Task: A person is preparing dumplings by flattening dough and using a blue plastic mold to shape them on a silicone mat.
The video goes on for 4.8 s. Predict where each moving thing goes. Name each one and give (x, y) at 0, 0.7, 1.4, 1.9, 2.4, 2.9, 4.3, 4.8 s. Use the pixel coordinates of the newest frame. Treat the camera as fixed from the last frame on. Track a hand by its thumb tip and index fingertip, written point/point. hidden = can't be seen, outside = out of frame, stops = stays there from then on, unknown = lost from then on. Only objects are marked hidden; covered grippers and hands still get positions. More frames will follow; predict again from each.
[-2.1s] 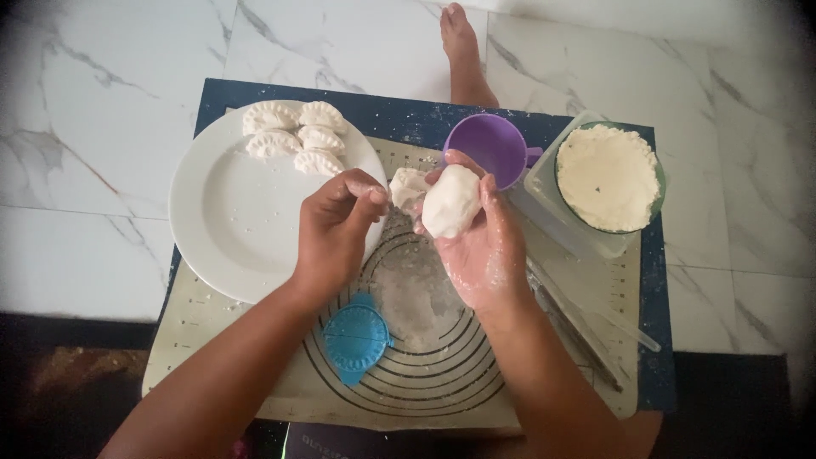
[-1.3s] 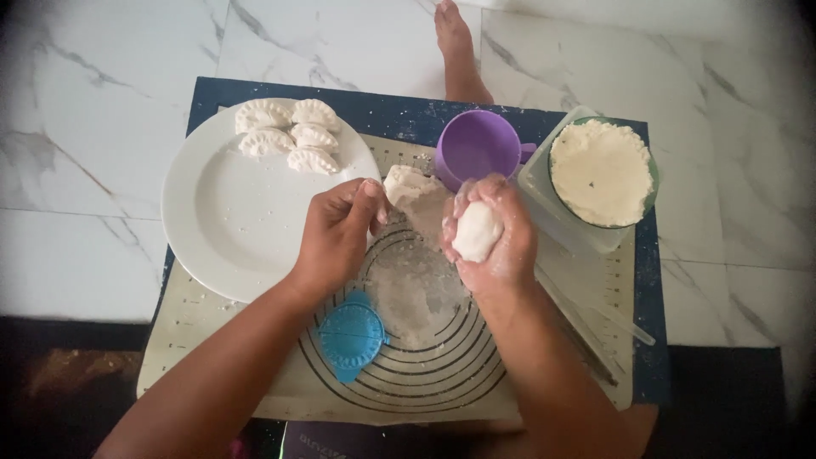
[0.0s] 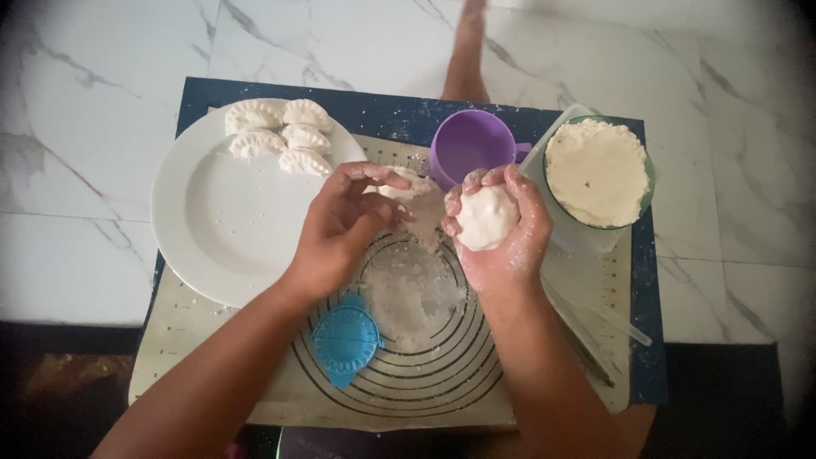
smooth white dough piece: (486, 218) (483, 213) (480, 213) (481, 212) (474, 205) (449, 213) (460, 230) (461, 230)
left hand: (383, 213)/(388, 174) (400, 213)/(392, 181) (399, 208)/(395, 185) (395, 200)/(405, 187) (403, 208)/(406, 186) (440, 271)/(462, 208) (373, 216)/(377, 158) (363, 216)/(386, 169)
right hand: (516, 172)/(491, 183) (514, 170)/(490, 176) (512, 170)/(488, 177) (511, 171)/(489, 176) (517, 168)/(484, 166) (480, 186)/(442, 166) (484, 186)/(454, 168) (494, 178)/(464, 206)

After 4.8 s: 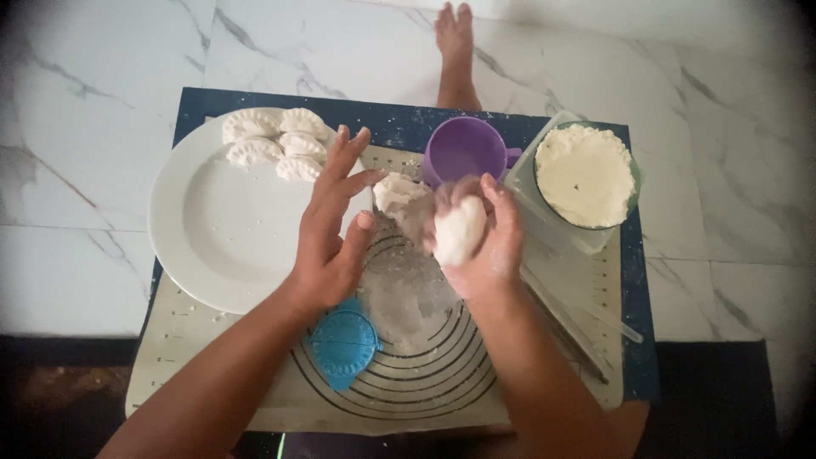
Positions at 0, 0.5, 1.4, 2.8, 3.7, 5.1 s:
smooth white dough piece: (459, 229) (451, 217) (450, 245) (448, 237) (462, 255) (454, 243)
left hand: (365, 215)/(387, 169) (368, 209)/(389, 174) (374, 211)/(386, 176) (377, 203)/(387, 168) (375, 198)/(382, 164) (372, 206)/(380, 175)
right hand: (490, 178)/(462, 206) (502, 172)/(464, 170) (462, 194)/(461, 198) (453, 194)/(441, 203) (486, 193)/(462, 228) (484, 194)/(450, 193)

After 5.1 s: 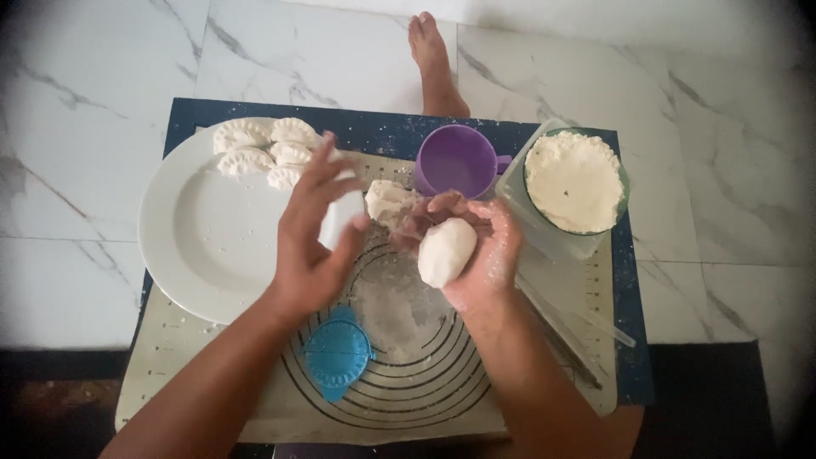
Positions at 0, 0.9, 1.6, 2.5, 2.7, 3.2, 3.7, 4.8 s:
smooth white dough piece: (446, 251) (403, 206) (401, 216) (499, 205) (491, 209) (490, 234) (433, 206) (415, 215)
small white dough portion: hidden hidden hidden (405, 242) (410, 254) (408, 253) (397, 254) (383, 254)
left hand: (363, 216)/(370, 185) (385, 214)/(385, 180) (406, 234)/(392, 192) (404, 260)/(418, 222) (399, 271)/(428, 249) (390, 256)/(419, 247) (383, 249)/(414, 243) (420, 255)/(407, 204)
right hand: (476, 202)/(441, 202) (397, 221)/(417, 176) (401, 236)/(418, 187) (532, 173)/(495, 166) (515, 189)/(498, 167) (503, 183)/(484, 216) (449, 206)/(442, 171) (406, 227)/(422, 188)

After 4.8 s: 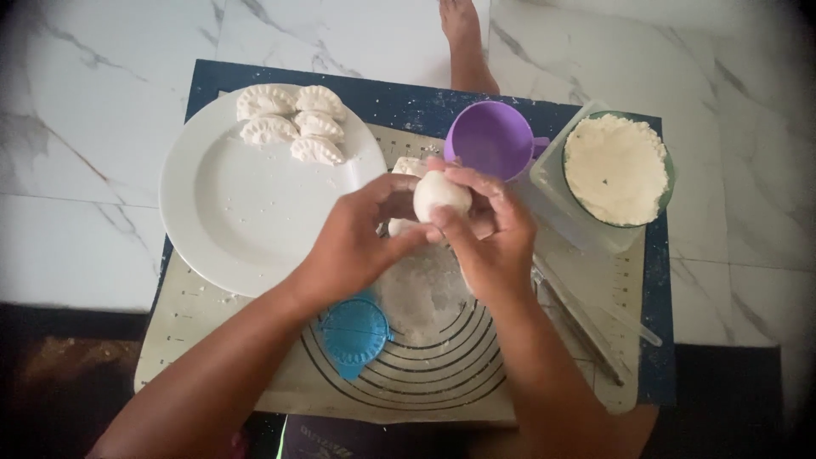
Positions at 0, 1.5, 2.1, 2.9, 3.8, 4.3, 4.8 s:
smooth white dough piece: (441, 198) (418, 200) (422, 207) (432, 196) (420, 197) (429, 201) (435, 211)
left hand: (445, 240)/(432, 185) (420, 219)/(397, 147) (425, 232)/(409, 162) (425, 227)/(397, 141) (413, 207)/(391, 133) (423, 226)/(403, 149) (426, 242)/(409, 148)
right hand: (431, 210)/(449, 169) (427, 204)/(434, 178) (426, 207)/(430, 194) (438, 190)/(435, 174) (429, 200)/(433, 180) (442, 197)/(443, 188) (451, 196)/(443, 195)

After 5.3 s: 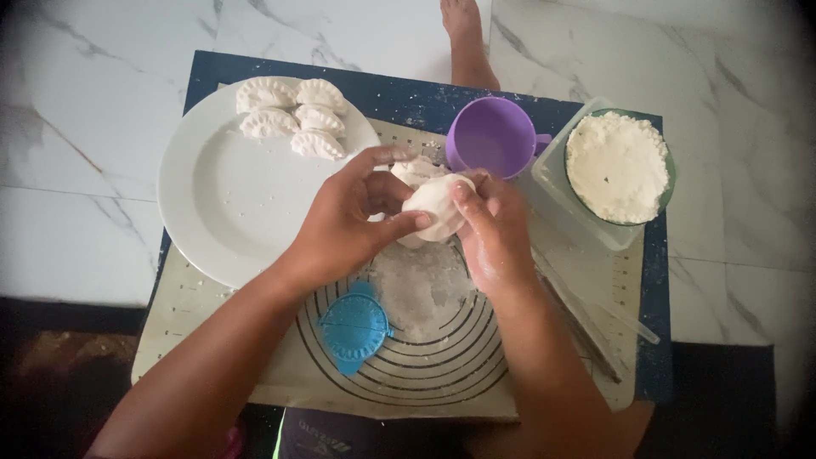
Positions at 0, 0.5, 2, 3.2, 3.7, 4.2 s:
right hand: (455, 185)/(450, 184) (446, 190)/(449, 177) (428, 207)/(434, 194) (461, 188)/(461, 176) (460, 189)/(460, 183) (455, 184)/(458, 186)

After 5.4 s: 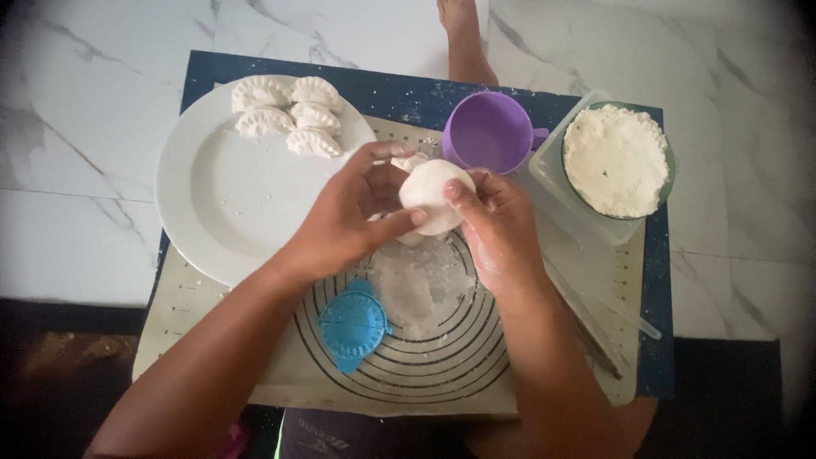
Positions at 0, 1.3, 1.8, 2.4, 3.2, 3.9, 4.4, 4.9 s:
left hand: (419, 217)/(412, 152) (416, 217)/(408, 144) (417, 218)/(409, 137) (417, 211)/(407, 132) (425, 228)/(419, 142) (418, 224)/(417, 147) (419, 217)/(410, 142) (419, 209)/(409, 135)
right hand: (446, 189)/(448, 178) (460, 189)/(453, 172) (468, 180)/(458, 173) (443, 193)/(442, 188) (445, 195)/(442, 182) (449, 193)/(444, 191) (438, 198)/(435, 182) (437, 207)/(447, 180)

